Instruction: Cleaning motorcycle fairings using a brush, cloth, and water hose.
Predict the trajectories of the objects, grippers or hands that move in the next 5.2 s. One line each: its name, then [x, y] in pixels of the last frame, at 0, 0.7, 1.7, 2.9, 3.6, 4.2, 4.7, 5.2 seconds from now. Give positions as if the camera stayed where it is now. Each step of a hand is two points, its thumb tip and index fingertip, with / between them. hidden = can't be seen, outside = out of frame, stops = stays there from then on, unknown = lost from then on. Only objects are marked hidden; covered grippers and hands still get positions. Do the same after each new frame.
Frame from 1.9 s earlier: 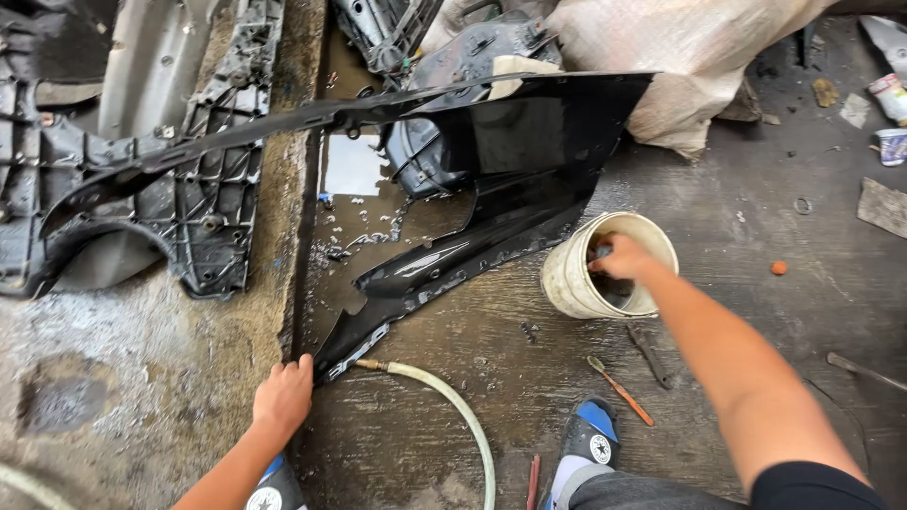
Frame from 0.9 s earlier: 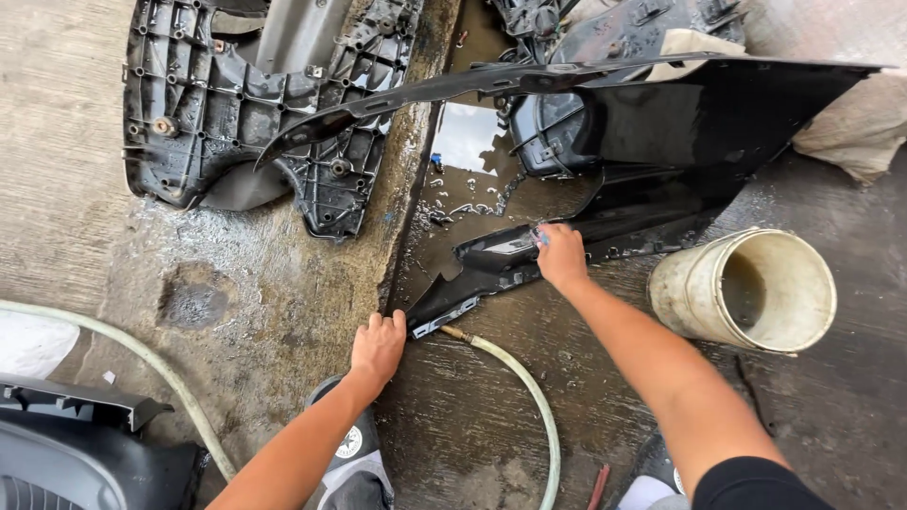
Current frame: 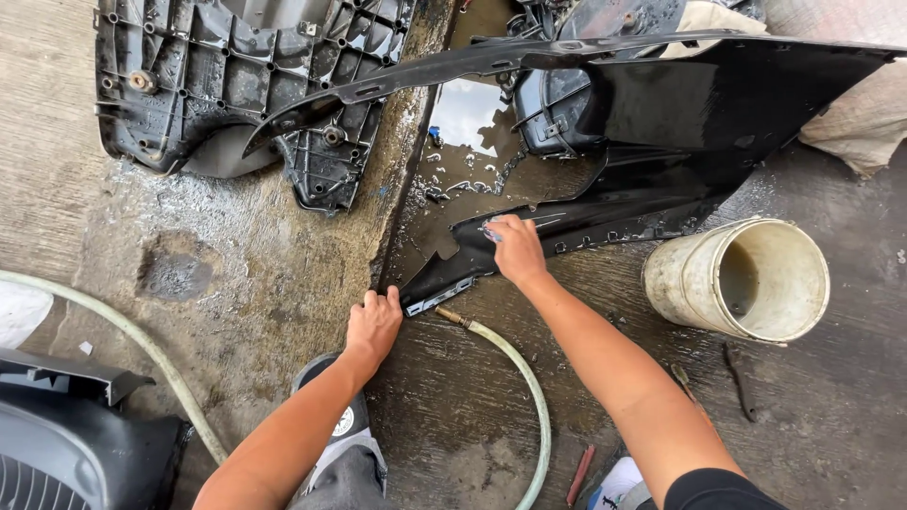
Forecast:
small purple-blue cleaning cloth: [492, 232] [539, 218] [461, 235] [458, 233] [466, 245] [431, 292] [434, 280] [429, 287]
right hand: [500, 241]/[488, 229] [539, 228]/[539, 210] [459, 243]/[458, 224] [464, 246]/[451, 237] [472, 260]/[461, 251] [424, 297]/[420, 281] [430, 285]/[424, 270] [425, 288]/[418, 277]

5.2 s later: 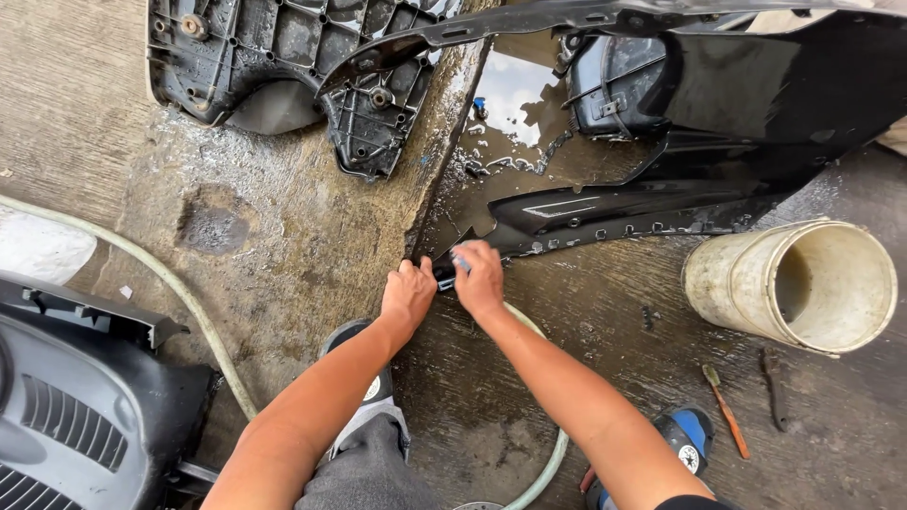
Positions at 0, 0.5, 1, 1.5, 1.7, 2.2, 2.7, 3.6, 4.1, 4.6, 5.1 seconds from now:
small purple-blue cleaning cloth: [462, 262] [514, 249] [496, 245] [597, 233] [774, 240] [777, 257] [789, 253] [556, 242] [558, 244] [530, 250] [510, 248]
right hand: [457, 263]/[452, 251] [515, 255]/[507, 247] [493, 254]/[488, 240] [603, 242]/[595, 235] [777, 238]/[754, 230] [769, 275]/[772, 245] [793, 271]/[773, 253] [559, 251]/[555, 245] [561, 253]/[557, 248] [535, 254]/[530, 252] [515, 254]/[510, 252]

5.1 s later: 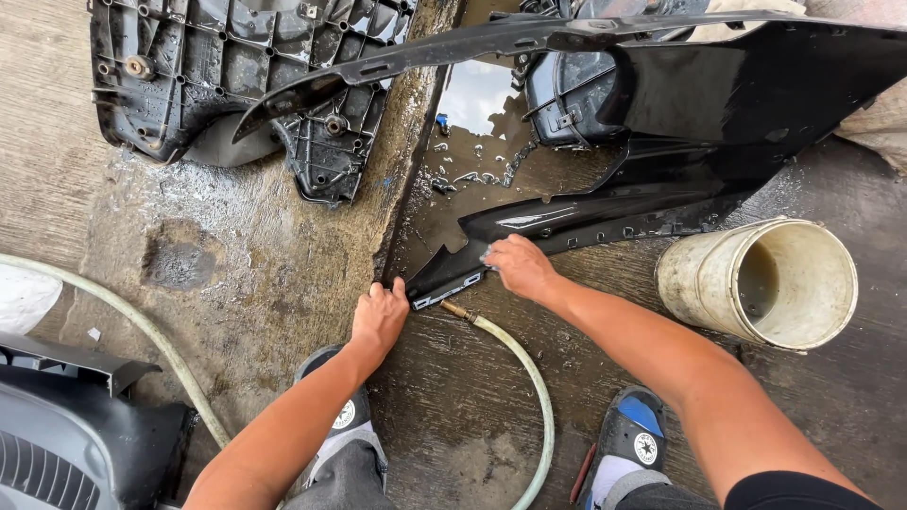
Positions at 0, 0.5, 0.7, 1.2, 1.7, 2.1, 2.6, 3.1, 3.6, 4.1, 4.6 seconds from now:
small purple-blue cleaning cloth: [489, 258] [556, 246] [555, 245] [577, 238] [565, 246] [560, 251] [591, 240] [585, 239] [591, 247] [622, 229] [603, 228]
right hand: [495, 264]/[489, 262] [563, 247]/[558, 249] [559, 251]/[555, 248] [584, 238]/[575, 237] [572, 253]/[566, 254] [561, 257]/[556, 254] [589, 246]/[585, 241] [589, 243]/[585, 239] [593, 253]/[590, 254] [618, 235]/[613, 225] [610, 239]/[599, 234]

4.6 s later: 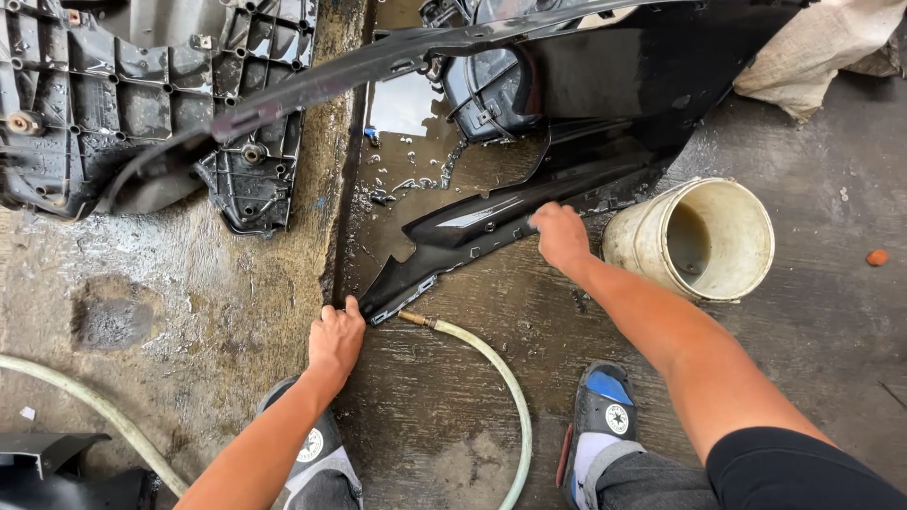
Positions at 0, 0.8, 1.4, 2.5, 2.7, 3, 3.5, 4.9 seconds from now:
small purple-blue cleaning cloth: [534, 222] [670, 250] [688, 209] [352, 309] [357, 306] [375, 304] [380, 299] [343, 324]
left hand: [344, 323]/[346, 301] [337, 328]/[336, 306] [340, 338]/[337, 329] [330, 324]/[333, 327] [332, 324]/[335, 327] [331, 323]/[332, 328] [331, 327]/[334, 332] [323, 325]/[323, 329]
right hand: [542, 232]/[532, 228] [665, 259]/[657, 240] [683, 213]/[674, 205] [345, 321]/[344, 319] [345, 320]/[343, 318] [366, 306]/[364, 302] [376, 298]/[370, 293] [339, 333]/[335, 334]

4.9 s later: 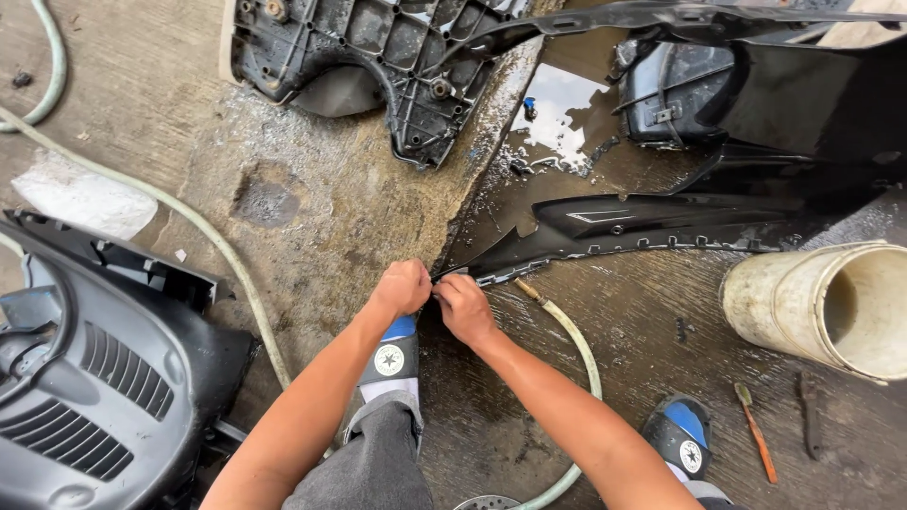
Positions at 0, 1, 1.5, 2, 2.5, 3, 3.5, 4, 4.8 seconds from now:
glossy black motorcycle side fairing: [765, 159] [769, 155] [773, 163] [772, 147] [800, 150] [859, 72] outside outside [514, 159]
small purple-blue cleaning cloth: [444, 285] [521, 234] [540, 233] [592, 256] [600, 257] [618, 237] [829, 162] outside hidden
left hand: [424, 279]/[421, 283] [425, 275]/[418, 281] [424, 272]/[418, 277] [443, 268]/[432, 267] [812, 29]/[808, 0] outside [464, 9]/outside [445, 169]/[454, 155] [549, 265]/[545, 252]
right hand: [438, 291]/[434, 291] [520, 234]/[521, 226] [542, 243]/[533, 235] [612, 227]/[604, 241] [619, 239]/[614, 249] [642, 213]/[634, 224] [887, 116]/[880, 123] outside [865, 47]/[852, 65]

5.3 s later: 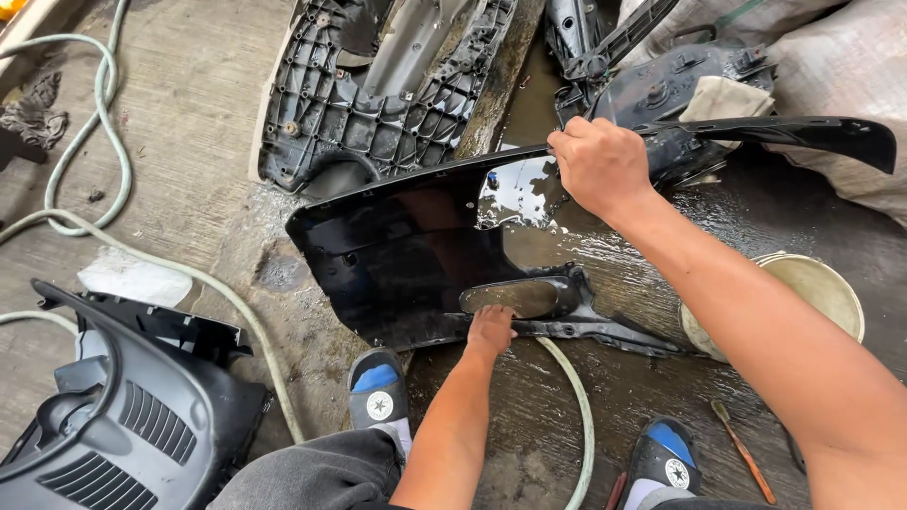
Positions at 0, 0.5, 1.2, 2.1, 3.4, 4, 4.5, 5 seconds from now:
glossy black motorcycle side fairing: [439, 248] [439, 238] [402, 243] [443, 245] stops
small purple-blue cleaning cloth: hidden [667, 212] [747, 306] [681, 274] [524, 280] [552, 290] [530, 286] [585, 306]
left hand: [516, 333]/[507, 318] [519, 338]/[518, 318] [511, 341]/[506, 329] [520, 339]/[507, 281] stops
right hand: [559, 138]/[559, 147] [650, 194]/[655, 198] [732, 316]/[739, 298] [677, 283]/[666, 252] [523, 289]/[515, 276] [556, 296]/[557, 281] [523, 297]/[531, 278] [591, 311]/[588, 302]

